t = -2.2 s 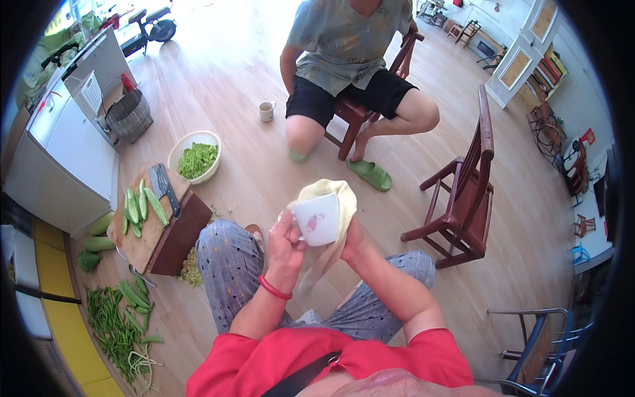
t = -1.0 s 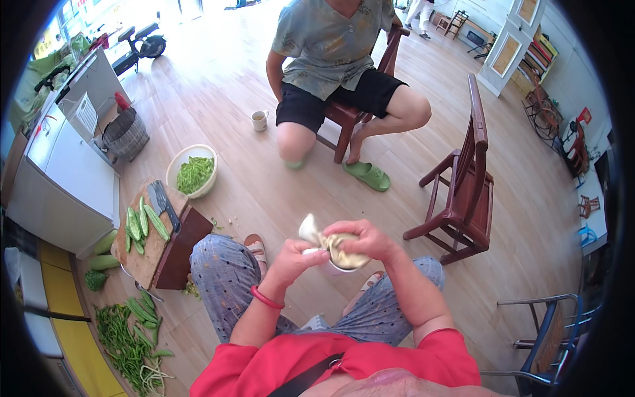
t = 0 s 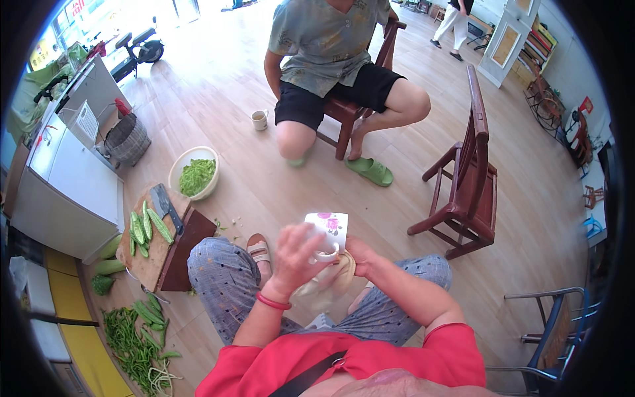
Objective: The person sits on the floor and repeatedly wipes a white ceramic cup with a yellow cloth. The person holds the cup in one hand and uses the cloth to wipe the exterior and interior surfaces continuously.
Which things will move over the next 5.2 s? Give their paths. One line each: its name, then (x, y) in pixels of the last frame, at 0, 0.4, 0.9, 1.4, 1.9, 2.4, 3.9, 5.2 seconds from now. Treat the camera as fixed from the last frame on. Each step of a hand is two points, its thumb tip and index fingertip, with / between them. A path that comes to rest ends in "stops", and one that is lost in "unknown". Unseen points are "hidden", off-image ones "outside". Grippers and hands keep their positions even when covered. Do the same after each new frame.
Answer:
white ceramic cup with pink flowers: (328, 232) (334, 251) (336, 245) (342, 251) (333, 254) (324, 252) (336, 264) (337, 269)
yellow cloth: (327, 280) (350, 241) (353, 231) (349, 284) (356, 252) (346, 268) (354, 256) (347, 263)
left hand: (332, 253)/(320, 238) (330, 244)/(336, 237) (329, 245)/(332, 229) (347, 263)/(331, 233) (314, 246)/(322, 232) (300, 239)/(317, 229) (320, 256)/(334, 246) (317, 242)/(341, 249)
right hand: (329, 237)/(317, 238) (345, 241)/(350, 233) (347, 233)/(353, 228) (344, 256)/(344, 249) (340, 247)/(340, 245) (336, 247)/(336, 241) (347, 253)/(357, 249) (344, 256)/(353, 251)

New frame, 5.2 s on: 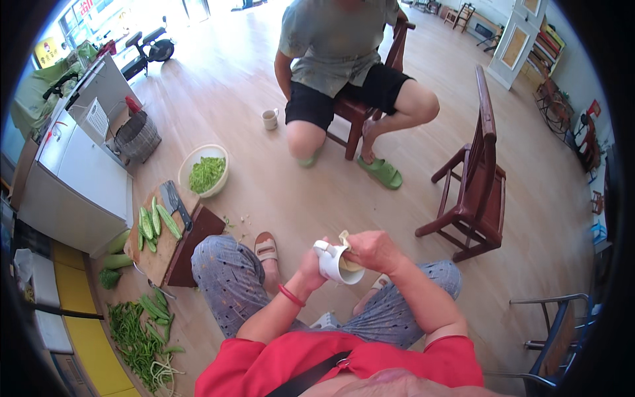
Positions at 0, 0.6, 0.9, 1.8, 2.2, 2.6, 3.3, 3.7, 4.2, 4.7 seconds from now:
white ceramic cup with pink flowers: (338, 264) (337, 260) (326, 250) (337, 253) (329, 258) (333, 251) (338, 247) (335, 231) (335, 271) (327, 256)
left hand: (319, 236)/(343, 245) (324, 242)/(345, 246) (318, 246)/(320, 231) (323, 230)/(344, 239) (315, 239)/(331, 244) (319, 234)/(336, 239) (324, 228)/(340, 232) (337, 245)/(323, 240) (331, 271)/(320, 267) (309, 240)/(310, 243)
right hand: (345, 251)/(354, 246) (345, 248)/(358, 241) (340, 246)/(351, 247) (344, 241)/(357, 237) (337, 246)/(349, 246) (340, 241)/(351, 239) (346, 238)/(357, 237) (348, 227)/(352, 230) (338, 255)/(337, 251) (344, 232)/(335, 234)

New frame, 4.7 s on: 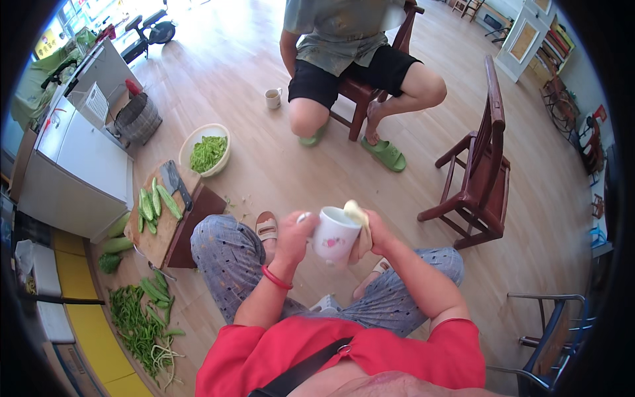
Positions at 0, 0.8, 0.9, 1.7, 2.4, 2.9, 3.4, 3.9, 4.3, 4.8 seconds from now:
white ceramic cup with pink flowers: (335, 235) (274, 208) (279, 203) (310, 199) (302, 198) (318, 189) (343, 207) (335, 204) (333, 208) (314, 192)
yellow cloth: (359, 225) (277, 194) (286, 176) (319, 172) (305, 182) (341, 169) (365, 183) (360, 183) (357, 185) (338, 209)
left hand: (316, 217)/(317, 220) (265, 203)/(274, 207) (261, 202)/(271, 207) (286, 197)/(292, 210) (297, 204)/(311, 214) (292, 196)/(307, 210) (318, 213)/(323, 239) (316, 211)/(322, 235) (319, 219)/(325, 234) (305, 206)/(308, 217)
right hand: (353, 210)/(343, 212) (281, 197)/(281, 185) (284, 192)/(283, 183) (338, 174)/(314, 176) (309, 215)/(309, 183) (345, 167)/(319, 169) (371, 182)/(348, 179) (363, 183)/(340, 181) (357, 189)/(338, 189) (346, 192)/(329, 192)

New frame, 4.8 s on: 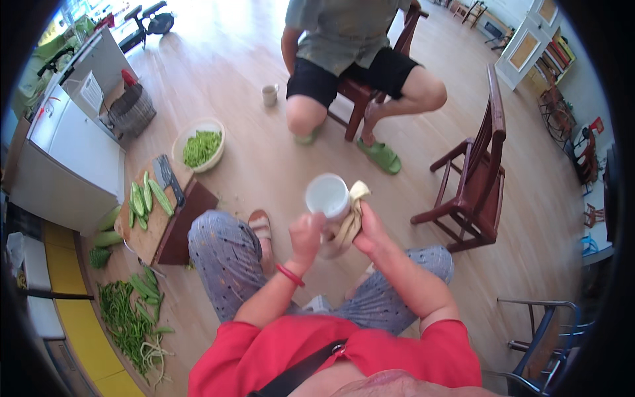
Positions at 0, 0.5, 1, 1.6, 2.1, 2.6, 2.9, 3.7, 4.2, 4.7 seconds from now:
white ceramic cup with pink flowers: (328, 198) (300, 207) (292, 196) (302, 194) (304, 196) (307, 195) (309, 191) (333, 196) (355, 165) (378, 202)
yellow cloth: (350, 214) (306, 198) (299, 185) (312, 191) (320, 192) (322, 197) (327, 195) (362, 203) (381, 170) (414, 199)
left hand: (319, 211)/(321, 222) (289, 207)/(298, 211) (281, 197)/(290, 206) (289, 199)/(300, 213) (297, 199)/(306, 217) (291, 201)/(295, 220) (299, 201)/(305, 219) (298, 192)/(302, 218) (327, 155)/(323, 175) (350, 185)/(344, 211)
right hand: (359, 198)/(341, 197) (316, 216)/(310, 202) (300, 198)/(303, 182) (301, 207)/(320, 179) (308, 206)/(328, 189) (311, 219)/(323, 181) (319, 193)/(325, 180) (341, 200)/(322, 190) (361, 164)/(350, 157) (411, 189)/(384, 182)

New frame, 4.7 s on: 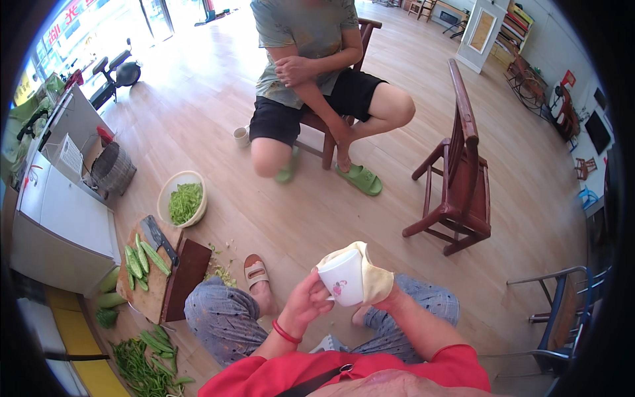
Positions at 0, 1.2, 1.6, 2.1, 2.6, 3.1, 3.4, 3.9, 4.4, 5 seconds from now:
white ceramic cup with pink flowers: (342, 277) (421, 384) (382, 359) (363, 354) (374, 339) (356, 334) (358, 335) (361, 343) (355, 326) (361, 305)
yellow cloth: (373, 276) (423, 347) (408, 336) (362, 331) (367, 309) (371, 329) (363, 323) (362, 326) (368, 319) (368, 306)
left hand: (313, 266)/(310, 291) (414, 385)/outside (352, 350)/(342, 369) (358, 340)/(351, 337) (377, 343)/(370, 330) (360, 330)/(356, 317) (362, 343)/(360, 330) (368, 353)/(359, 346) (357, 335)/(347, 335) (362, 316)/(356, 312)
right hand: (367, 269)/(343, 261) (436, 327)/(414, 327) (393, 327)/(373, 328) (363, 344)/(350, 332) (369, 308)/(366, 306) (376, 350)/(367, 334) (364, 337)/(355, 323) (358, 313)/(350, 311) (373, 294)/(358, 299) (383, 289)/(374, 284)

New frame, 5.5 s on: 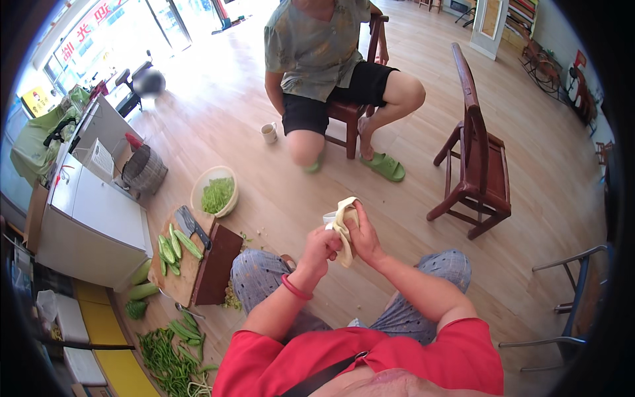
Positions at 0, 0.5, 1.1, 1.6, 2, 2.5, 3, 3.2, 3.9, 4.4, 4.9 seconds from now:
white ceramic cup with pink flowers: (331, 222) (333, 222) (359, 221) (347, 217) (347, 221) (340, 222) (359, 217) (364, 208) (391, 208) (381, 210) (346, 220)
yellow cloth: (343, 226) (347, 222) (382, 220) (362, 220) (359, 223) (355, 225) (376, 223) (378, 225) (398, 233) (395, 226) (358, 215)
left hand: (337, 235)/(337, 235) (329, 222)/(331, 230) (342, 219)/(342, 231) (339, 225)/(345, 232) (340, 225)/(345, 234) (336, 224)/(339, 236) (341, 215)/(344, 225) (354, 216)/(356, 220) (387, 227)/(383, 228) (376, 226)/(374, 230) (339, 222)/(348, 221)
right hand: (348, 219)/(356, 202) (349, 216)/(353, 208) (360, 210)/(359, 204) (372, 197)/(357, 206) (363, 206)/(357, 208) (357, 205)/(354, 208) (385, 199)/(359, 203) (393, 200)/(369, 200) (405, 200)/(393, 199) (401, 204)/(389, 205) (358, 236)/(358, 218)

